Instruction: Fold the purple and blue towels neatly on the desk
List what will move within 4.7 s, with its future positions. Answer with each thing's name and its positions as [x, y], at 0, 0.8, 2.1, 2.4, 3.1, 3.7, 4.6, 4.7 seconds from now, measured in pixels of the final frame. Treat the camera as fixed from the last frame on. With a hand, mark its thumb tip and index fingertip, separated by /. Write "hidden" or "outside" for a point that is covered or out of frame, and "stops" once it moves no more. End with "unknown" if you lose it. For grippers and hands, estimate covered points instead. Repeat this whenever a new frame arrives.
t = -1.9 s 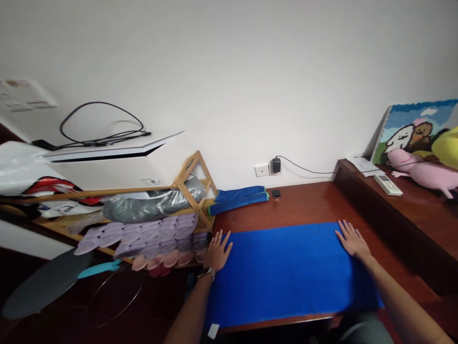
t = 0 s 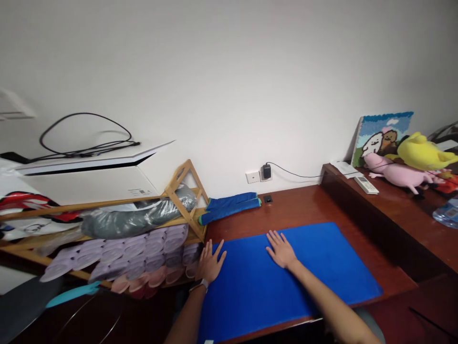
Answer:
royal blue towel with white tag: [281, 274] [281, 274] [278, 272] [270, 284] [230, 304] [229, 297] [229, 305] [249, 296]
right hand: [267, 246]/[267, 233] [329, 228]/[330, 221] [334, 220]/[334, 221] [313, 211]/[312, 211] [208, 253]/[205, 255] [202, 254]/[202, 256] [279, 216]/[278, 211] [301, 212]/[297, 207]

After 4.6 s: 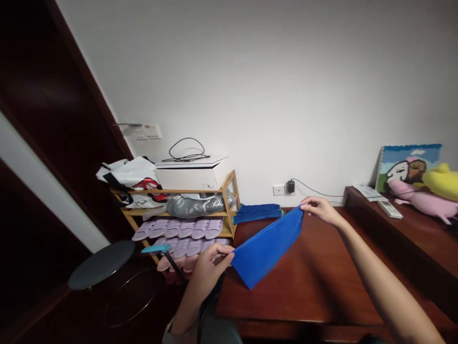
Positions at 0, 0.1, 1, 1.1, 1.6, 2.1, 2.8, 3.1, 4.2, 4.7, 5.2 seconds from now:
royal blue towel with white tag: [266, 248] [279, 244] [296, 272] [296, 273] [289, 272] stops
left hand: [235, 253]/[231, 255] [244, 247]/[240, 249] [269, 285]/[267, 288] [264, 291]/[263, 293] [255, 302]/[258, 301] [263, 282]/[268, 278] [271, 246]/[266, 236] [273, 245]/[271, 236] [285, 250]/[286, 239] [272, 255]/[269, 242] [296, 270]/[294, 255]
right hand: [301, 206]/[300, 207] [316, 204]/[314, 205] [271, 241]/[269, 238] [276, 256]/[273, 254] [309, 269]/[312, 257] [303, 249]/[307, 240] stops

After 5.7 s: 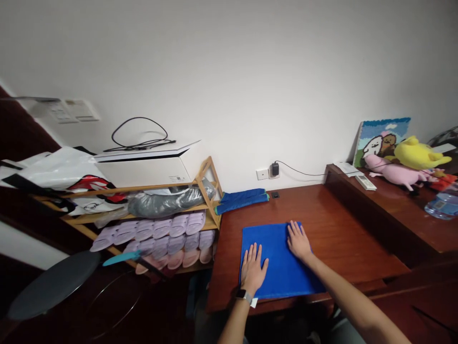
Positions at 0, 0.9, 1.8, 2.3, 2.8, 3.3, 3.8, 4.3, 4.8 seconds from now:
left hand: [266, 260]/[261, 245] [270, 259]/[267, 245] [279, 259]/[276, 245] [256, 263]/[251, 248] [264, 256]/[260, 243] [260, 246]/[258, 234] [246, 246]/[243, 235] [257, 241]/[258, 229] [261, 234]/[259, 224]
right hand: [287, 238]/[288, 227] [286, 259]/[288, 244] [286, 251]/[288, 237] [286, 249]/[288, 237] [288, 245]/[292, 233] [289, 243]/[292, 232] [287, 234]/[290, 225] [286, 230]/[290, 221] [286, 230]/[290, 221]

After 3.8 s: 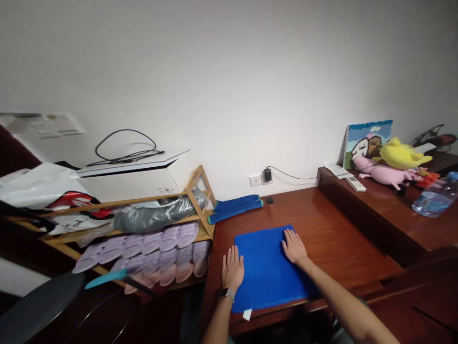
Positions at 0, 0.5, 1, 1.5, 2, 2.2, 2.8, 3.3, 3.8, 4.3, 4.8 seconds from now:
left hand: [241, 256]/[237, 244] [252, 250]/[252, 237] [256, 242]/[254, 232] [247, 242]/[246, 232] [272, 241]/[270, 230] [252, 242]/[250, 232] [272, 242]/[268, 231] [251, 267]/[244, 252] [252, 266]/[244, 252] [273, 270]/[267, 253] [251, 271]/[243, 256]

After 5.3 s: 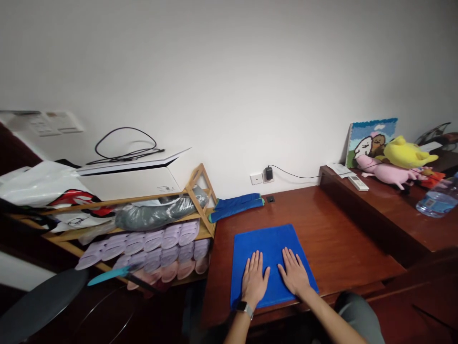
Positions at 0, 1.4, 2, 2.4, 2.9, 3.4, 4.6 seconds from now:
royal blue towel with white tag: [270, 265] [270, 265] [270, 265] [270, 265] [269, 264] [293, 258] [310, 215]
left hand: [267, 268]/[262, 252] [265, 242]/[263, 231] [252, 239]/[248, 228] [266, 245]/[262, 234] [227, 253]/[226, 244] stops
right hand: [278, 263]/[282, 248] [277, 238]/[280, 227] [277, 238]/[279, 227] [277, 238]/[279, 227] [277, 239]/[279, 228] [298, 247]/[301, 235] [302, 231]/[303, 221]

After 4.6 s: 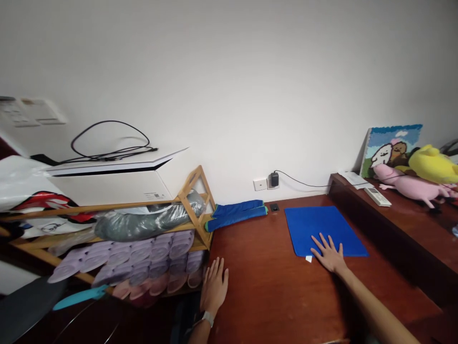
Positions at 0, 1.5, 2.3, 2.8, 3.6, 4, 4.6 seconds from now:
royal blue towel with white tag: [322, 230] [320, 218] stops
blue towel with green trim: [237, 218] [237, 220] [239, 203] [300, 334] outside outside outside
left hand: [225, 271]/[223, 258] [226, 276]/[224, 261] [225, 274]/[223, 260] [237, 249]/[240, 245] [292, 281]/[270, 267] [253, 266]/[259, 263] [108, 273]/[112, 266]
right hand: [312, 248]/[312, 236] [264, 217]/[266, 217] [250, 182]/[252, 183] [275, 190]/[271, 191] [254, 264]/[255, 248] [296, 287]/[281, 248] outside/[448, 229]

